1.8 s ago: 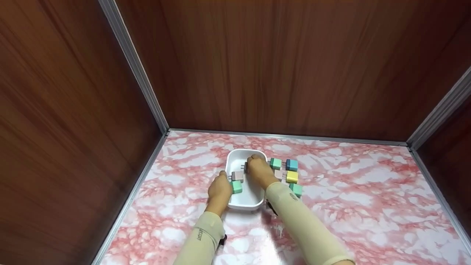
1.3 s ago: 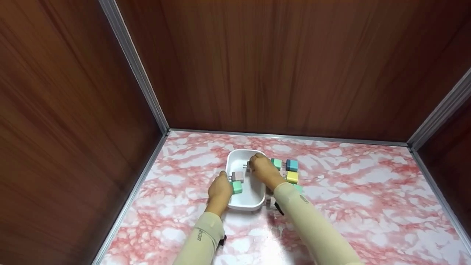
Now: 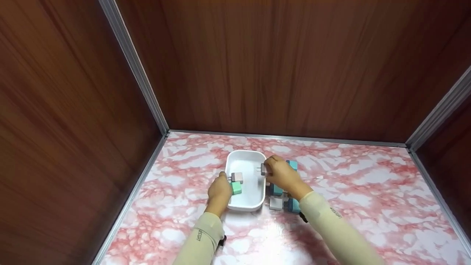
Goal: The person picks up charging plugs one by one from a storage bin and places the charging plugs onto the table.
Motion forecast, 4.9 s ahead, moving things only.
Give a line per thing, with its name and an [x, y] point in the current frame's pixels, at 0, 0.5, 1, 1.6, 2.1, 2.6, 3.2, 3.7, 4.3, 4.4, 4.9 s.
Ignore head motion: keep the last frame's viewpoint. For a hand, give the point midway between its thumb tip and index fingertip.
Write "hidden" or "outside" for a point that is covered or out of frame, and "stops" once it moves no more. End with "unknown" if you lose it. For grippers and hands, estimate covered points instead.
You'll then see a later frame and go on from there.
pink charging plug: [265, 169] [278, 166] [287, 167] [303, 169] [308, 174] [308, 180] stops
right hand: [269, 168] [282, 166] [293, 166] [303, 174] [313, 178] [313, 180] [314, 179] [310, 173] [299, 167] [296, 167] [272, 173]

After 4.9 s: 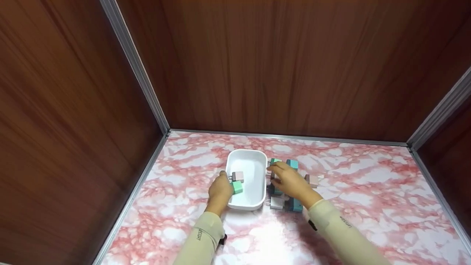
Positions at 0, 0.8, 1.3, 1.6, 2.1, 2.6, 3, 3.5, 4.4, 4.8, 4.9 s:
green charging plug: [237, 187] [237, 187] [237, 187] [237, 187] [237, 187] [236, 188] [237, 189] [236, 189] [242, 188] [248, 187] [250, 187]
right hand: [272, 173] [254, 178] [247, 183] [245, 183] [243, 184] [241, 185] [243, 188] [242, 189] [248, 186] [253, 185] [253, 184]

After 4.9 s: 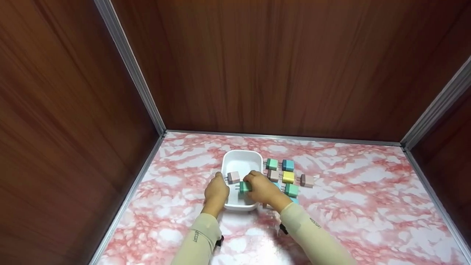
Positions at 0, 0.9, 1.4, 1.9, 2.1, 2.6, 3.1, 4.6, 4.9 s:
green charging plug: [246, 187] [260, 183] [273, 180] [287, 181] [293, 182] [304, 187] [309, 190] [309, 193] [310, 194]
right hand: [249, 185] [262, 181] [275, 178] [290, 179] [295, 180] [306, 183] [311, 188] [309, 188] [303, 183]

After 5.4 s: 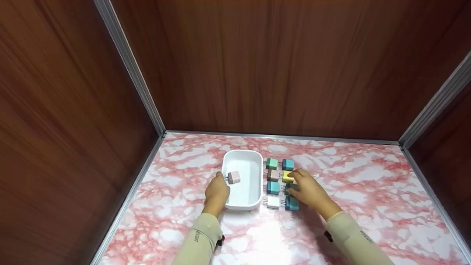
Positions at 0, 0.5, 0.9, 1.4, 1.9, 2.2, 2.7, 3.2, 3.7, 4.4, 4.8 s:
right hand: [291, 180] [276, 182] [263, 179] [251, 180] [241, 174] [238, 174] [239, 179] stops

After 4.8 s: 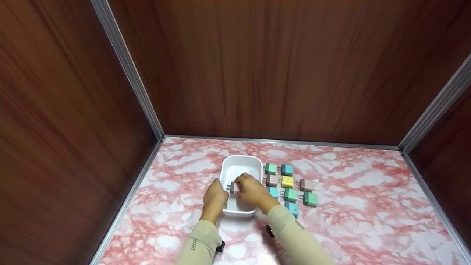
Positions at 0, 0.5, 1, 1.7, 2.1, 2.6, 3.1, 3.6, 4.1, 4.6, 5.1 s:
pink charging plug: [235, 188] [242, 188] [246, 189] [252, 191] [259, 192] [264, 191] [273, 192] [283, 192] [291, 194] [297, 196] [304, 200]
right hand: [241, 185] [247, 186] [250, 187] [256, 189] [262, 189] [267, 189] [277, 189] [285, 190] [293, 192] [299, 193] [307, 197]

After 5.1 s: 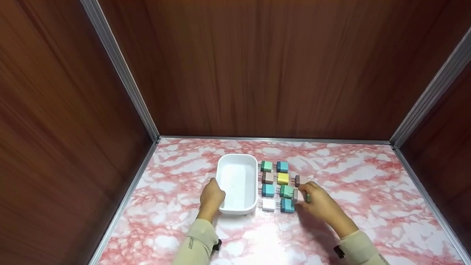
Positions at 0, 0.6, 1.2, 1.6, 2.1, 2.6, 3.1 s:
pink charging plug: [300, 196] [304, 200] [305, 205] stops
right hand: [302, 193] [308, 197] [309, 202] stops

